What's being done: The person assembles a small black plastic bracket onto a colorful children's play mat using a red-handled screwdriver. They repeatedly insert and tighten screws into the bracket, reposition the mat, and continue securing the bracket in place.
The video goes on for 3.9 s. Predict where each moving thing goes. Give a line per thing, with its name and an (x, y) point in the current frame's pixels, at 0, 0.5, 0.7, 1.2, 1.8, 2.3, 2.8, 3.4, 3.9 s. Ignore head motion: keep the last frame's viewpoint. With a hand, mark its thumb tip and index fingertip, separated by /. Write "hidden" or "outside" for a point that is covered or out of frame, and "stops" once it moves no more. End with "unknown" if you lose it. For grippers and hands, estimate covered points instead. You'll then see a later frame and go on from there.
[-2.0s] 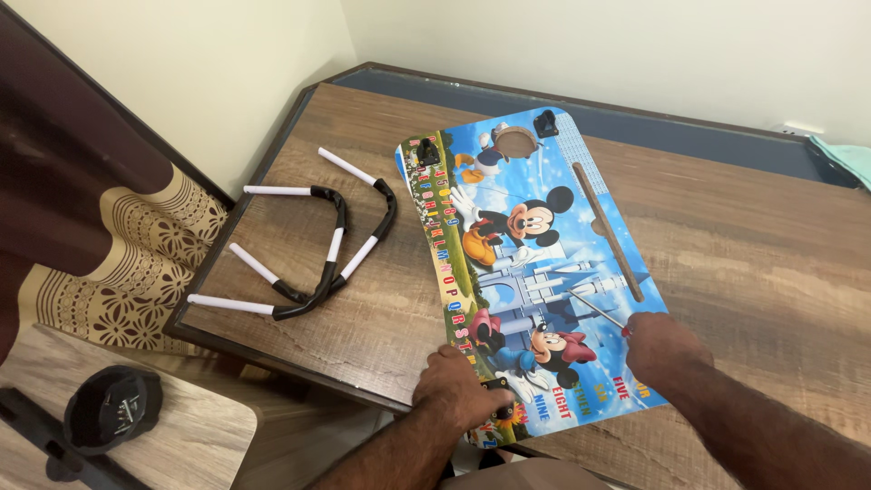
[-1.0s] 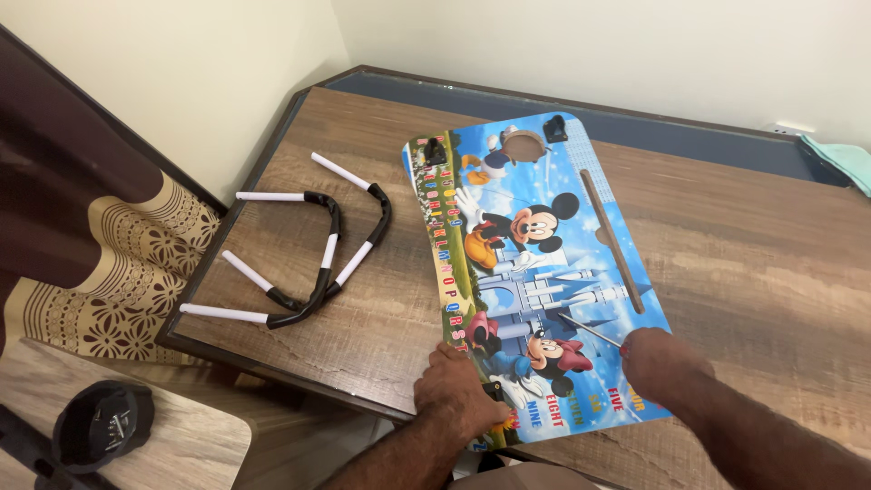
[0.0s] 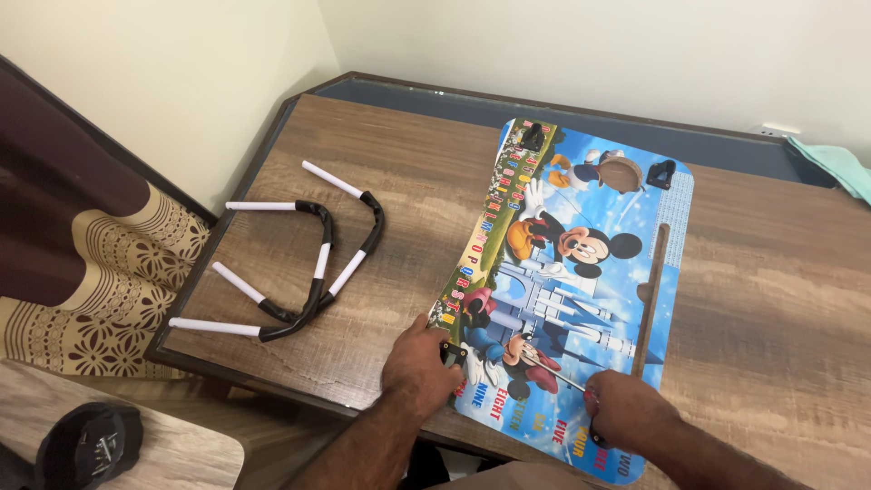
red-handled screwdriver: (577, 387) (543, 370) (523, 361) (507, 349) (507, 364) (505, 361) hidden hidden hidden
left hand: (458, 375)/(446, 342) (454, 377)/(441, 344) (441, 383)/(431, 335) (428, 393)/(418, 342) (425, 386)/(417, 344) (425, 386)/(418, 343) (425, 386)/(420, 343) (422, 375)/(419, 346) (421, 371)/(421, 353)
right hand: (595, 413)/(595, 410) (553, 397)/(568, 396) (529, 388)/(542, 385) (504, 367)/(510, 352) (516, 378)/(515, 360) (514, 374)/(519, 361) (488, 347)/(483, 332) (467, 351)/(472, 340) (471, 346)/(477, 339)

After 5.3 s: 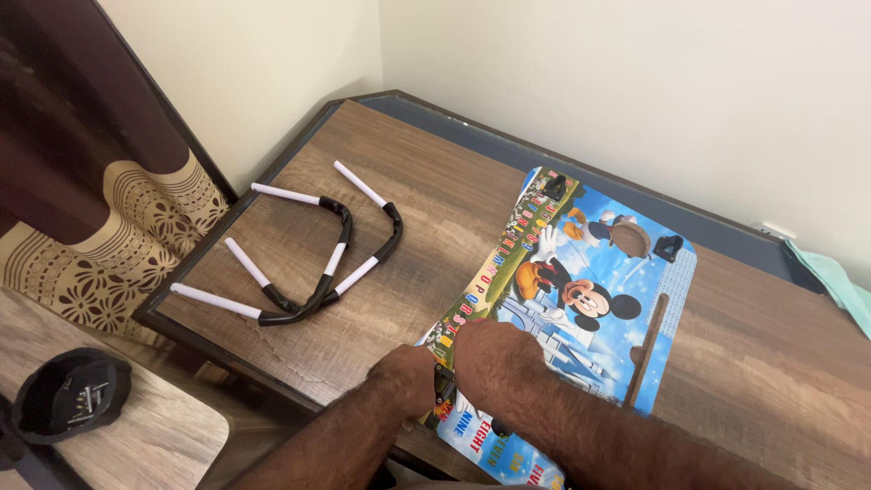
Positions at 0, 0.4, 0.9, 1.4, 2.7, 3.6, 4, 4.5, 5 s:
left hand: (416, 407)/(416, 390) (416, 394)/(413, 388) (418, 395)/(412, 387) (415, 394)/(413, 380) (402, 393)/(403, 381) (405, 395)/(402, 381) (402, 393)/(402, 381) (408, 393)/(406, 384) (407, 400)/(413, 379)
right hand: (478, 370)/(486, 353) (486, 376)/(488, 362) (457, 367)/(482, 348) (494, 402)/(487, 359) (442, 372)/(460, 357) (447, 383)/(474, 357) (463, 383)/(472, 363) (491, 400)/(485, 364) (457, 392)/(465, 361)

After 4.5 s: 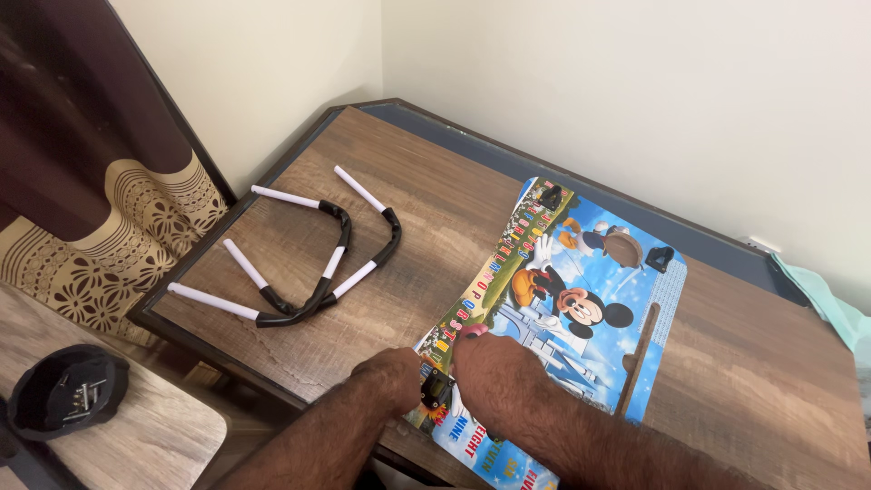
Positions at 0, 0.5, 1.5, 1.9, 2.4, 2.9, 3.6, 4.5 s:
right hand: (488, 407)/(484, 370) (455, 398)/(463, 367) (471, 385)/(480, 375) (471, 386)/(462, 363) (455, 386)/(475, 375) (452, 361)/(472, 343) (446, 366)/(468, 353) (480, 389)/(460, 369)

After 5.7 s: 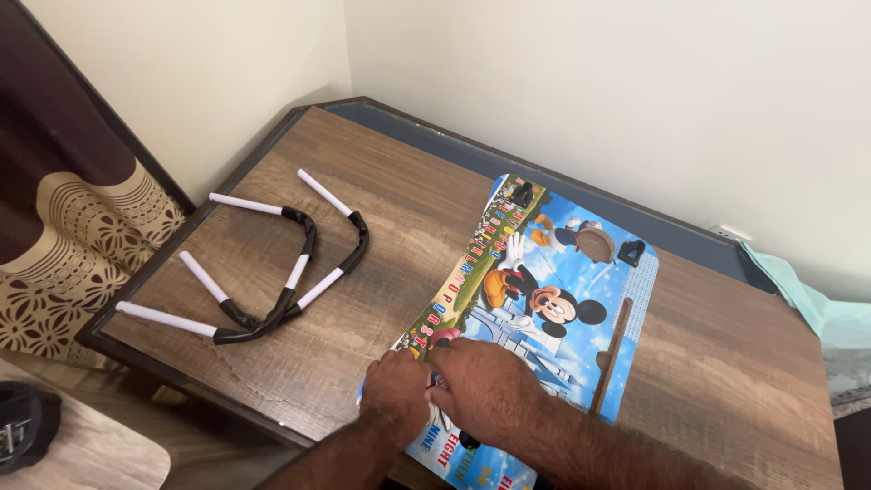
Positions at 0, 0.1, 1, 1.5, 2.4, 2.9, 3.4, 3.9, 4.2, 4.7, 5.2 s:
red-handled screwdriver: hidden hidden hidden (458, 340) (418, 321) (327, 325) (252, 358) (219, 381) (221, 381) (260, 363) (343, 347)
left hand: (427, 393)/(421, 386) (427, 377)/(427, 383) (419, 393)/(418, 387) (420, 377)/(415, 373) (366, 326)/(366, 320) (295, 308)/(303, 300) (34, 370)/(31, 357) (14, 418)/(2, 401) (20, 421)/(15, 402) (65, 379)/(58, 363) (219, 329)/(214, 315)
right hand: (433, 400)/(441, 372) (432, 383)/(454, 367) (443, 388)/(450, 361) (453, 345)/(465, 333) (443, 326)/(443, 332) (361, 333)/(343, 327) (286, 358)/(266, 356) (258, 374)/(239, 373) (261, 374)/(243, 373) (296, 359)/(279, 356) (372, 344)/(357, 344)

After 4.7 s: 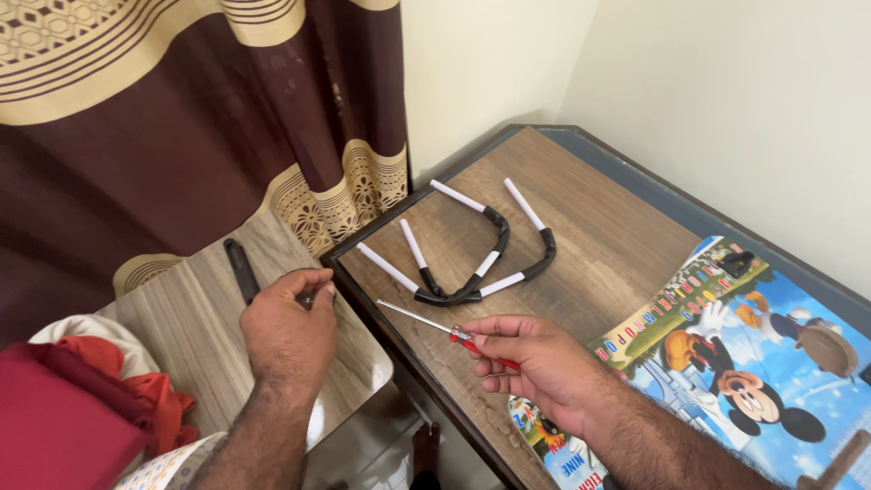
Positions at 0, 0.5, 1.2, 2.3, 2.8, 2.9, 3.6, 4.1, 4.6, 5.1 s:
Mickey Mouse printed board: (721, 397) (721, 397) (721, 397) (700, 408) (696, 409) (695, 408) stops
red-handled screwdriver: (452, 332) (520, 346) (630, 413) (577, 408) (559, 413) (556, 412) hidden hidden hidden hidden
left hand: (330, 290)/(327, 277) (433, 292)/(430, 279) (515, 367)/(514, 353) (517, 426)/(512, 408) (523, 425)/(512, 408) (523, 424)/(512, 407) (504, 416)/(511, 410) (510, 419)/(513, 409) (507, 417)/(512, 412) (522, 422)/(512, 412)
right hand: (483, 340)/(465, 332) (550, 354)/(530, 348) (619, 420)/(612, 413) (563, 414)/(580, 418) (544, 421)/(566, 430) (544, 418)/(563, 427) (533, 397)/(579, 426) (551, 408)/(578, 419) (558, 431)/(570, 433) (546, 434)/(565, 436)

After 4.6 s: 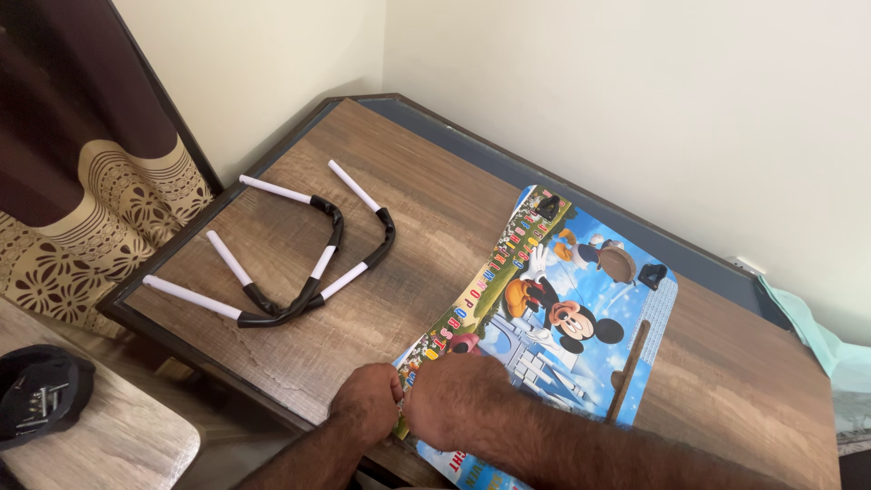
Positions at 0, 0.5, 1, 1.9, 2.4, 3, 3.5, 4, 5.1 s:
right hand: (433, 413)/(446, 409) (422, 421)/(442, 414) (435, 430)/(456, 425) (417, 410)/(424, 379) (429, 415)/(420, 390) (420, 413)/(451, 411) (433, 422)/(410, 406) (422, 428)/(450, 423) (424, 421)/(439, 408)

